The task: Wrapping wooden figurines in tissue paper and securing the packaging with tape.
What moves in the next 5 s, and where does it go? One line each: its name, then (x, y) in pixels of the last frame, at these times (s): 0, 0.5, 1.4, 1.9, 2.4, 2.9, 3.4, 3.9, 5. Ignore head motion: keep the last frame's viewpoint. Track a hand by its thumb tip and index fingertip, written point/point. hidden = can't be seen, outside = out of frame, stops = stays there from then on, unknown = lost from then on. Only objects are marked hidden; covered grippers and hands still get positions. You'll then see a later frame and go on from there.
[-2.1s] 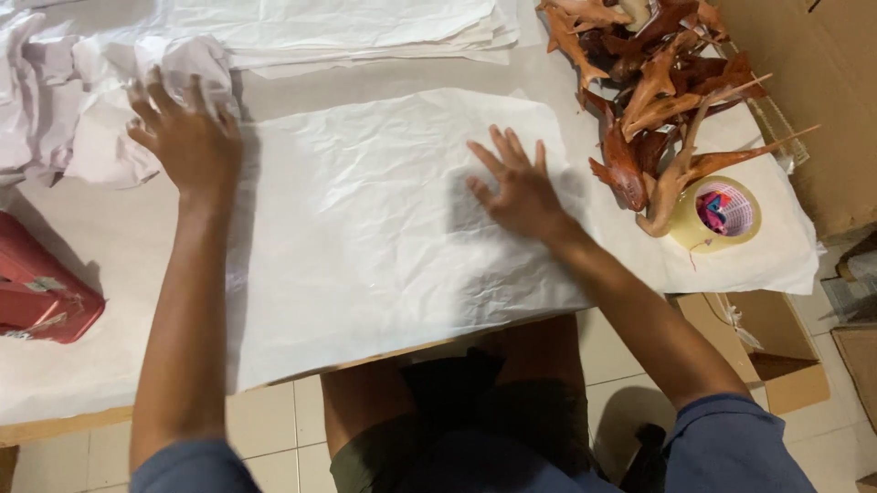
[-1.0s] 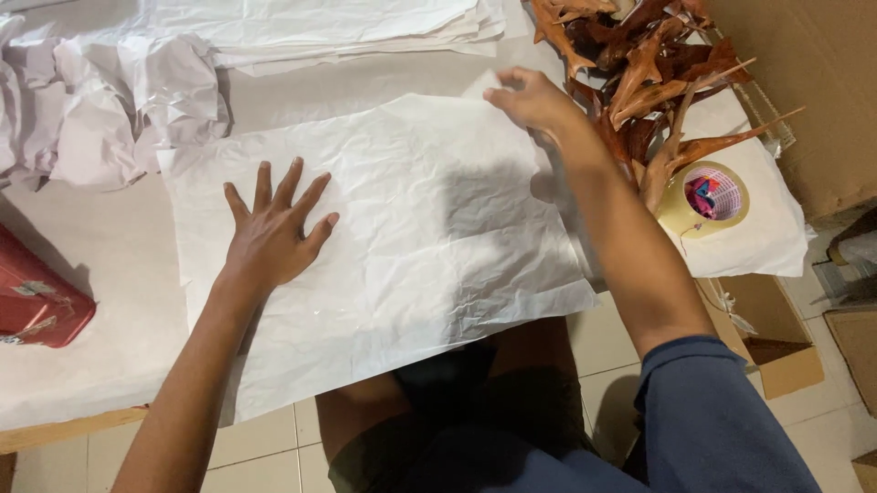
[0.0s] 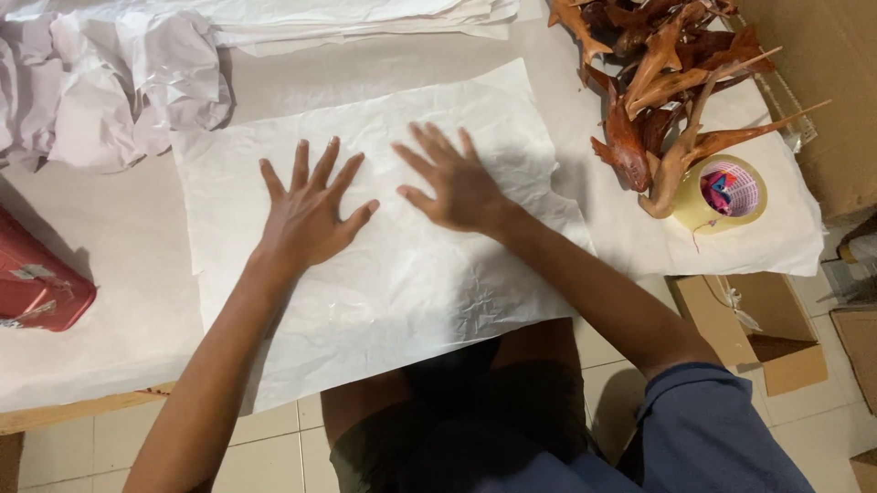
white tissue paper sheet: (384, 230) (394, 232) (396, 218) (405, 214) stops
wooden whale figurine with label: (623, 140) (623, 140) (623, 140) (633, 142) (637, 122) (653, 109) (438, 142) (395, 170) (414, 188)
left hand: (373, 204)/(364, 155) (271, 195)/(261, 162) (347, 263)/(332, 195) (342, 263)/(328, 203) (340, 261)/(327, 203) (342, 261)/(327, 204) (453, 226)/(433, 162) (367, 190)/(385, 181) (345, 229)/(334, 194)
right hand: (400, 191)/(394, 146) (504, 157)/(521, 122) (478, 231)/(479, 179) (614, 183)/(646, 134) (631, 167)/(649, 135) (702, 155)/(693, 139) (489, 207)/(488, 186) (477, 186)/(503, 142) (487, 185)/(488, 164)

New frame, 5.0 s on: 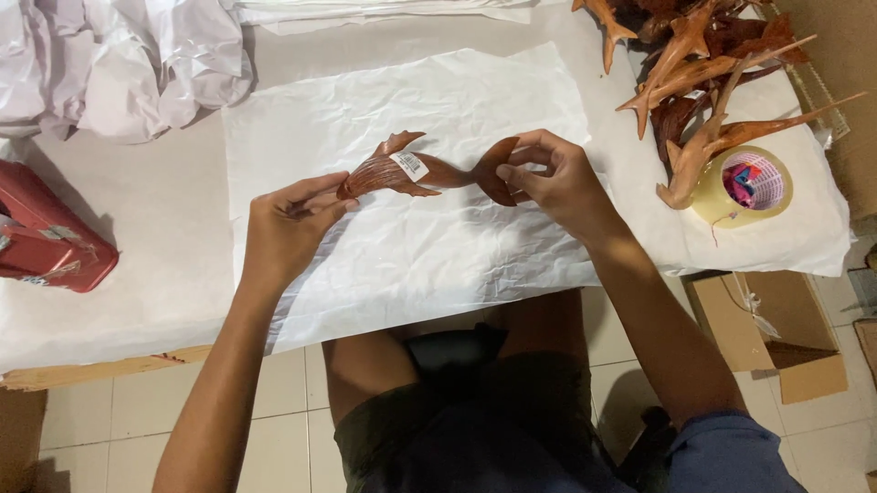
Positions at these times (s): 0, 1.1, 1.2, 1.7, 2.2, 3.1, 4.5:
white tissue paper sheet: (418, 199) (418, 199) (418, 199) (418, 199) (418, 199) (414, 190) (415, 143)
wooden whale figurine with label: (425, 170) (417, 175) (418, 177) (418, 178) (423, 177) (413, 186) hidden
left hand: (355, 208)/(346, 172) (352, 217)/(347, 182) (353, 217)/(351, 185) (353, 217)/(353, 189) (370, 268)/(362, 223) (376, 277)/(377, 269) (358, 134)/(370, 110)
right hand: (498, 170)/(502, 149) (484, 210)/(480, 160) (486, 209)/(479, 172) (492, 208)/(481, 181) (501, 287)/(504, 233) (448, 195)/(448, 201) (432, 206)/(404, 175)

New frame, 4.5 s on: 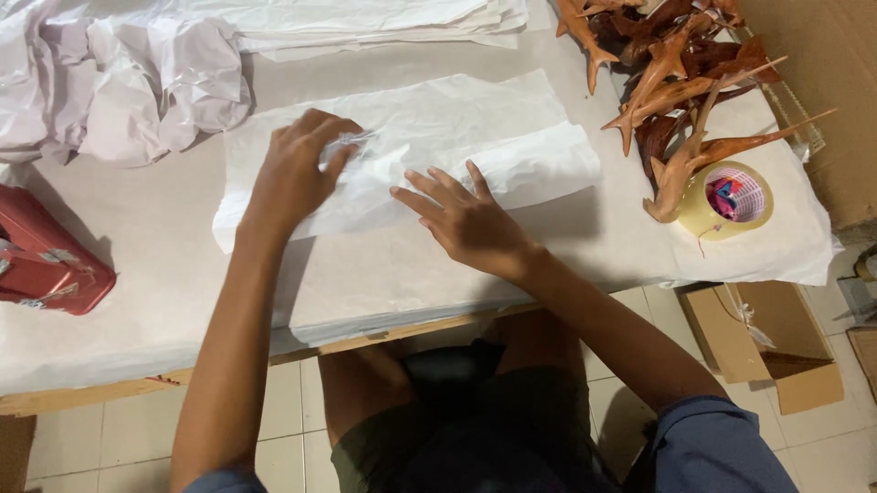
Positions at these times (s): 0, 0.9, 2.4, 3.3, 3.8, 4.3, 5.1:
white tissue paper sheet: (408, 162) (405, 159) (404, 181) stops
left hand: (352, 154)/(363, 130) (401, 214)/(399, 179) (391, 213)/(384, 208) (370, 223)/(383, 198) (341, 231)/(348, 190) (349, 245)/(313, 168) (383, 218)/(414, 175)
right hand: (425, 222)/(398, 192) (401, 113)/(384, 75) (424, 211)/(408, 193) (433, 210)/(427, 205) (451, 209)/(448, 206) (462, 202)/(444, 190) (467, 210)/(460, 169)

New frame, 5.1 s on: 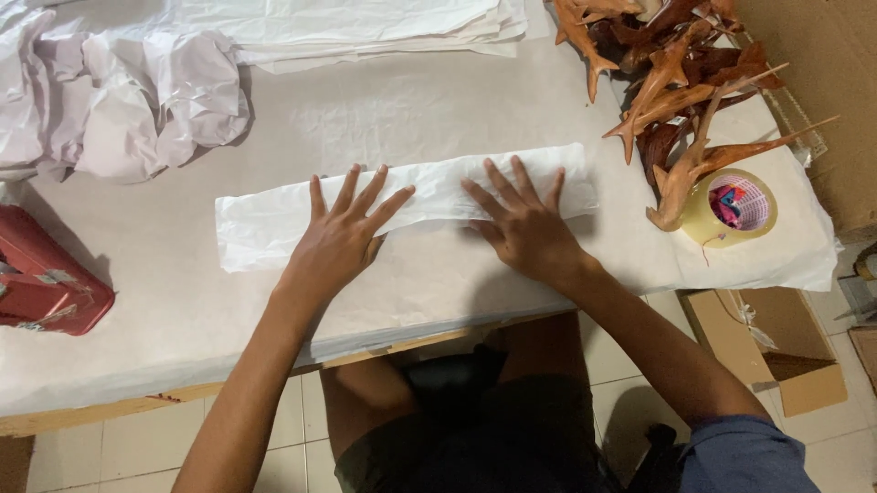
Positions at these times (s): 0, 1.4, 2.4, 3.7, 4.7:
left hand: (384, 233)/(414, 190) (378, 232)/(413, 188) (369, 238)/(390, 193) (358, 242)/(375, 200) (362, 242)/(373, 198)
right hand: (468, 224)/(460, 183) (509, 204)/(526, 162) (496, 212)/(508, 168) (496, 220)/(499, 176) (503, 222)/(507, 175)

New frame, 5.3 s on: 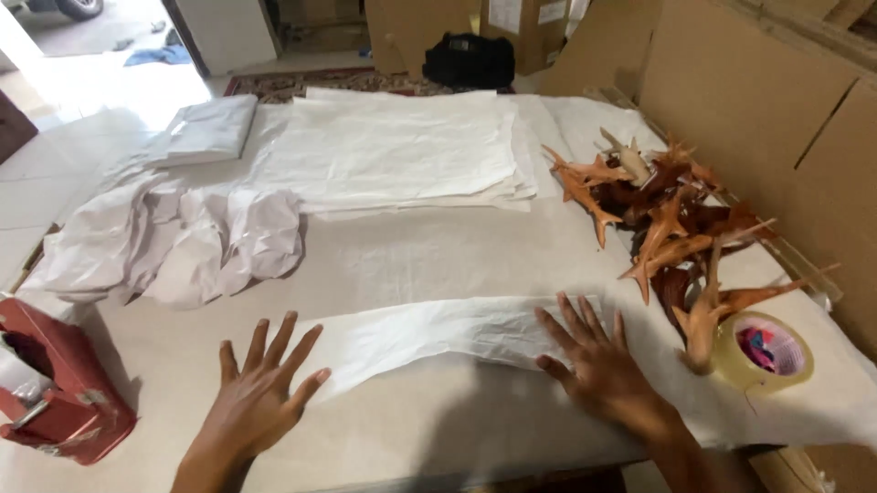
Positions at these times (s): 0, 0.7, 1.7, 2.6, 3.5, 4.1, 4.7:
white tissue paper sheet: (445, 331) (434, 336) (440, 340) (406, 344) (393, 349) stops
left hand: (324, 374)/(318, 325) (442, 366)/(460, 327) (439, 366)/(460, 332) (436, 364)/(457, 335) (437, 365)/(430, 326) (424, 367)/(456, 345) (424, 369)/(453, 343)
right hand: (537, 360)/(537, 309) (555, 343)/(545, 308) (553, 336)/(548, 328) (508, 346)/(497, 295) (484, 366)/(440, 335) (463, 351)/(449, 317) (441, 374)/(435, 319)

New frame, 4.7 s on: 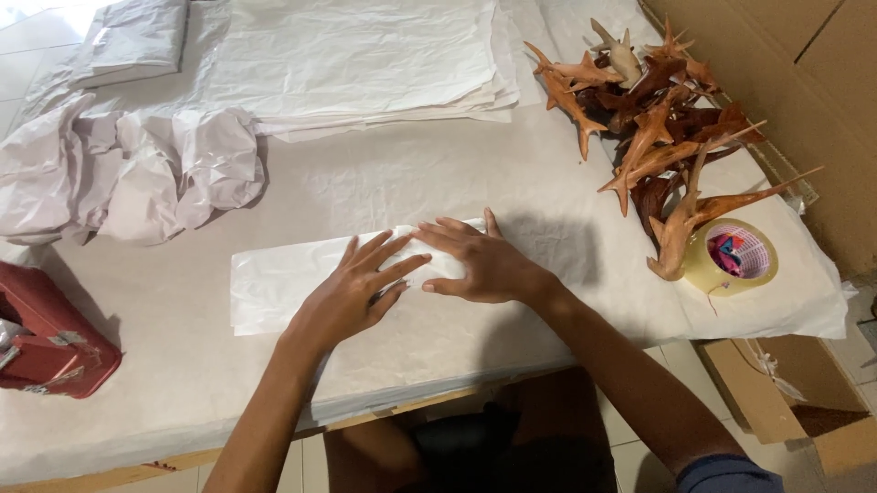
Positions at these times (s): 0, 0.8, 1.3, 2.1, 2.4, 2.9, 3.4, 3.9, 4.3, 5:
white tissue paper sheet: (370, 271) (362, 268) (360, 268) (390, 255) (413, 250) (415, 254) (413, 256) (413, 260) (411, 260) (427, 259)
left hand: (405, 288)/(433, 261) (269, 281)/(209, 283) (263, 276)/(251, 290) (327, 295)/(340, 278) (383, 296)/(390, 229) (401, 297)/(405, 236) (409, 295)/(414, 237) (409, 301)/(424, 242) (412, 284)/(415, 242) (412, 274)/(418, 245)
right hand: (422, 292)/(414, 238) (421, 290)/(412, 243) (420, 275)/(412, 246) (418, 276)/(409, 251) (422, 278)/(412, 257) (424, 285)/(410, 254) (425, 256)/(412, 236) (414, 278)/(409, 236) (416, 291)/(411, 241) (440, 207)/(426, 176)

